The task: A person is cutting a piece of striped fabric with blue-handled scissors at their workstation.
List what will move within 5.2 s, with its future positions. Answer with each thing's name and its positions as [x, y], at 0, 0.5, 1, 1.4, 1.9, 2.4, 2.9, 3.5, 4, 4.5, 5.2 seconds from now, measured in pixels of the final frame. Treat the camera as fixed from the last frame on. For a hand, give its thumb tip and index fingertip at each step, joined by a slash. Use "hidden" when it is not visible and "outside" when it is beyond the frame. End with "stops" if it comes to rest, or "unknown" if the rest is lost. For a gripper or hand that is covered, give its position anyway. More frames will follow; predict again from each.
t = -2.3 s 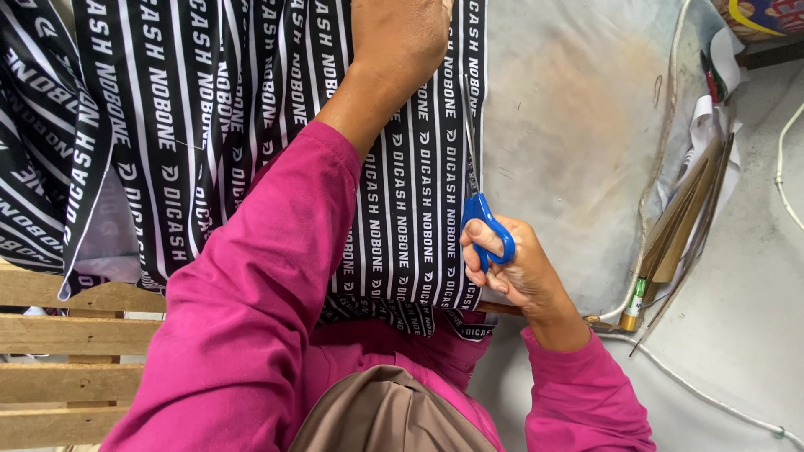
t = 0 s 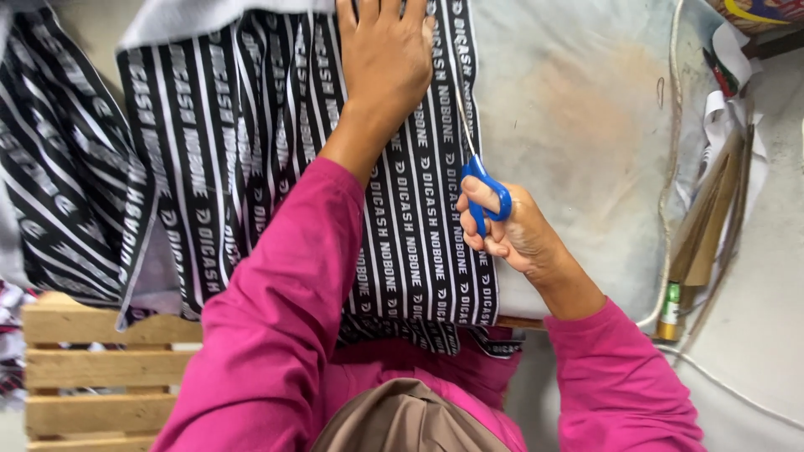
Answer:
blue-handled scissors: [474, 161] [455, 149] [450, 128] [451, 119] [450, 90] [451, 69] [450, 41] [449, 13] outside outside outside
left hand: [432, 20]/outside [432, 19]/outside [425, 24]/outside [423, 24]/outside [429, 23]/outside [429, 24]/outside [430, 27]/outside [431, 30]/outside [428, 34]/outside [413, 27]/outside [415, 30]/outside
right hand: [465, 182]/[462, 207] [465, 168]/[465, 196] [466, 143]/[460, 177] [461, 133]/[458, 166] [454, 104]/[454, 141] [451, 77]/[452, 117] [450, 48]/[448, 92] [448, 16]/[446, 59] outside/[442, 42] outside/[438, 20] outside

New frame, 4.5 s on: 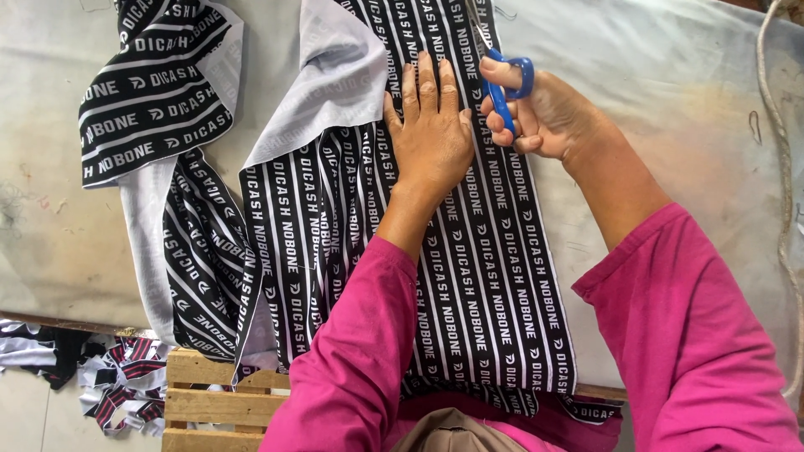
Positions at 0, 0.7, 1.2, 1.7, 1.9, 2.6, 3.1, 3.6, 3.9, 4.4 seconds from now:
blue-handled scissors: [492, 54] [483, 40] [524, 37] [629, 114] stops
narrow black-and-white lettered fabric strip: [553, 314] [553, 314] [553, 314] [553, 314] [532, 256] outside outside [641, 303] [650, 319] [640, 294]
left hand: [465, 111]/[444, 61] [467, 114]/[444, 61] [469, 115]/[444, 63] [475, 106]/[465, 64] [490, 102]/[466, 64] [583, 409]/[568, 405] outside [519, 313]/[525, 280] [554, 333]/[562, 298] [549, 328]/[557, 296]
right hand: [481, 62]/[485, 107] [465, 47]/[474, 83] [498, 39]/[501, 68] [517, 267]/[533, 239] [538, 255]/[542, 259] outside outside [728, 391]/[741, 374] [693, 425]/[685, 411] [645, 376]/[656, 374]

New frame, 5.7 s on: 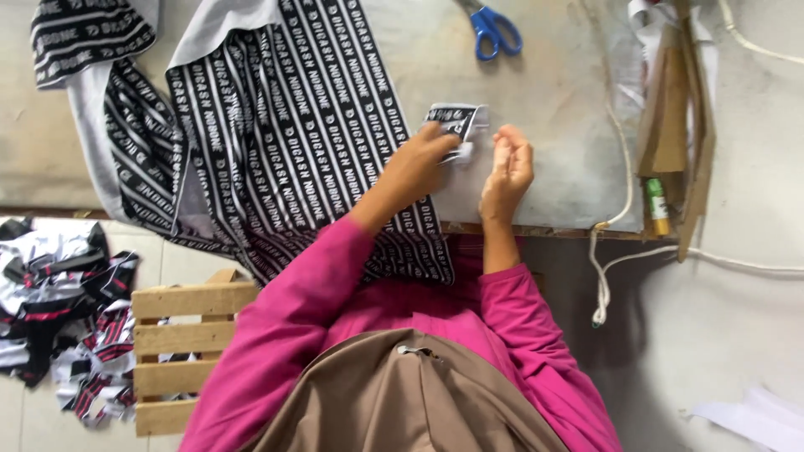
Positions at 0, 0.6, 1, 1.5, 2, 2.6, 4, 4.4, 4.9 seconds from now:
blue-handled scissors: [481, 15] [481, 15] [478, 14] [563, 27] stops
large black-and-white striped fabric: [270, 132] [270, 132] [270, 132] [279, 149] [287, 149] [331, 206] [414, 254] [331, 234] [402, 262]
narrow black-and-white lettered fabric strip: [455, 131] [41, 242] [25, 260] [25, 260] [25, 260] hidden hidden hidden hidden
left hand: [436, 166]/[452, 147] [56, 233]/[10, 219] [269, 140]/[242, 110] [119, 110]/[56, 74] [259, 173]/[248, 171] [414, 284]/[403, 249] [344, 261]/[355, 237] [423, 271]/[422, 247] [294, 273]/[310, 274]
right hand: [507, 140]/[504, 131] [501, 136]/[493, 132] [474, 61]/[492, 26] [534, 72]/[562, 52] [400, 187]/[410, 170] [406, 266]/[400, 252] [582, 292]/[634, 289] [464, 287]/[452, 259] [605, 198]/[610, 145]

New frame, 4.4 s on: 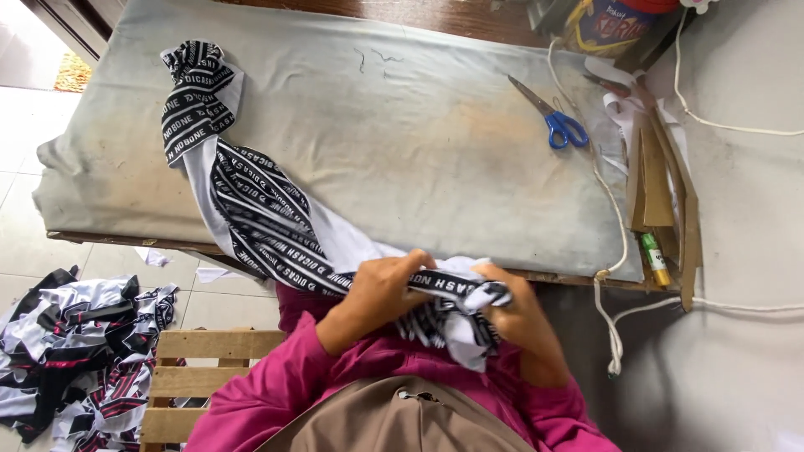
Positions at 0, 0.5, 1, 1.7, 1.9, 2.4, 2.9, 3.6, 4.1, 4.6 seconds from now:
large black-and-white striped fabric: [352, 270] [410, 298] [339, 128] [375, 145] [403, 152] [368, 167] [357, 173] [398, 188] [403, 203] [397, 155]
left hand: [434, 293]/[433, 268] [325, 275]/[338, 279] [347, 159]/[333, 156] [356, 171]/[364, 175] [357, 164]/[365, 159] [371, 143]/[362, 100] [289, 171]/[249, 108] [319, 245]/[329, 233] [358, 356]/[350, 349] [335, 155]/[328, 130]
right hand: [472, 308]/[460, 279] [592, 231]/[593, 190] [414, 203]/[424, 170] [444, 167]/[430, 174] [477, 140]/[471, 146] [469, 188]/[461, 194] [477, 226]/[469, 226] [556, 311]/[546, 295] [495, 360]/[512, 341] [544, 146]/[548, 144]

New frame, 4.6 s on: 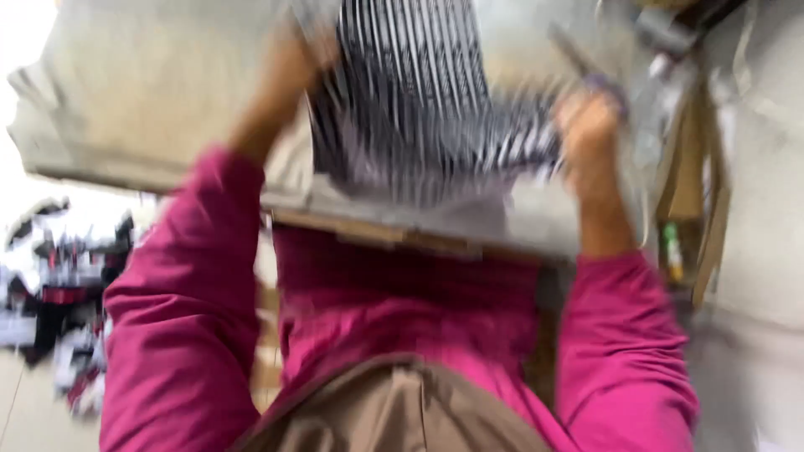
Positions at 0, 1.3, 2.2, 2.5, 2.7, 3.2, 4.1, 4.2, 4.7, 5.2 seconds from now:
blue-handled scissors: [590, 75] [590, 75] [590, 75] [590, 75] [598, 75] [576, 169] [525, 259] stops
large black-and-white striped fabric: [415, 107] [416, 81] [404, 97] stops
left hand: [344, 101]/[337, 68] [326, 144]/[309, 110] [324, 196]/[323, 179] [372, 182]/[362, 150] [482, 162]/[477, 134] [500, 166]/[495, 131] [482, 178]/[482, 148] [482, 178]/[482, 148] [486, 180]/[483, 148] [505, 176]/[499, 140]
right hand: [586, 112]/[592, 109] [535, 139]/[543, 125] [534, 159]/[539, 149] [544, 144]/[566, 128] [583, 104]/[616, 86] [590, 194]/[602, 194] [546, 273]/[524, 295] [549, 273]/[528, 295] stops

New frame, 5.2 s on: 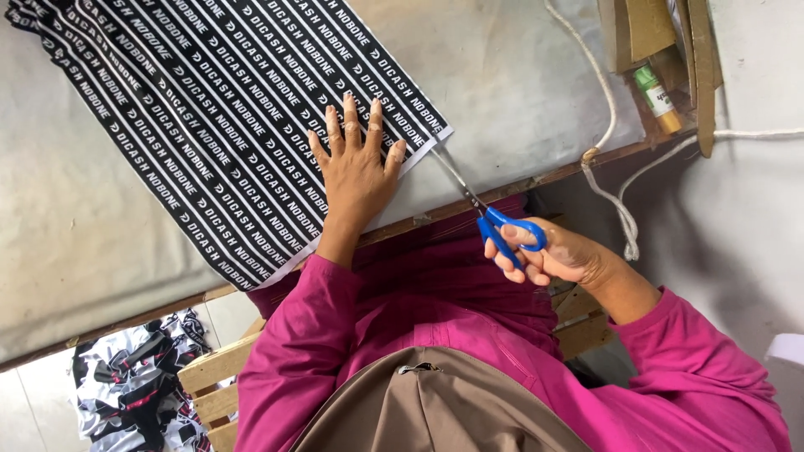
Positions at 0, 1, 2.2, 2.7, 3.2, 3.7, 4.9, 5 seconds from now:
blue-handled scissors: [484, 210] [474, 194] [462, 181] [450, 171] [439, 161] [428, 151] [401, 128] [398, 122]
left hand: [402, 140]/[377, 101] [394, 141]/[363, 101] [395, 143]/[364, 104] [394, 145]/[363, 104] [397, 148]/[356, 105] stops
right hand: [502, 223]/[492, 252] [479, 215]/[488, 232] [461, 200]/[478, 216] [448, 190]/[469, 205] [439, 179]/[463, 195] [427, 169]/[452, 185] [398, 144]/[425, 158] [399, 140]/[423, 157]

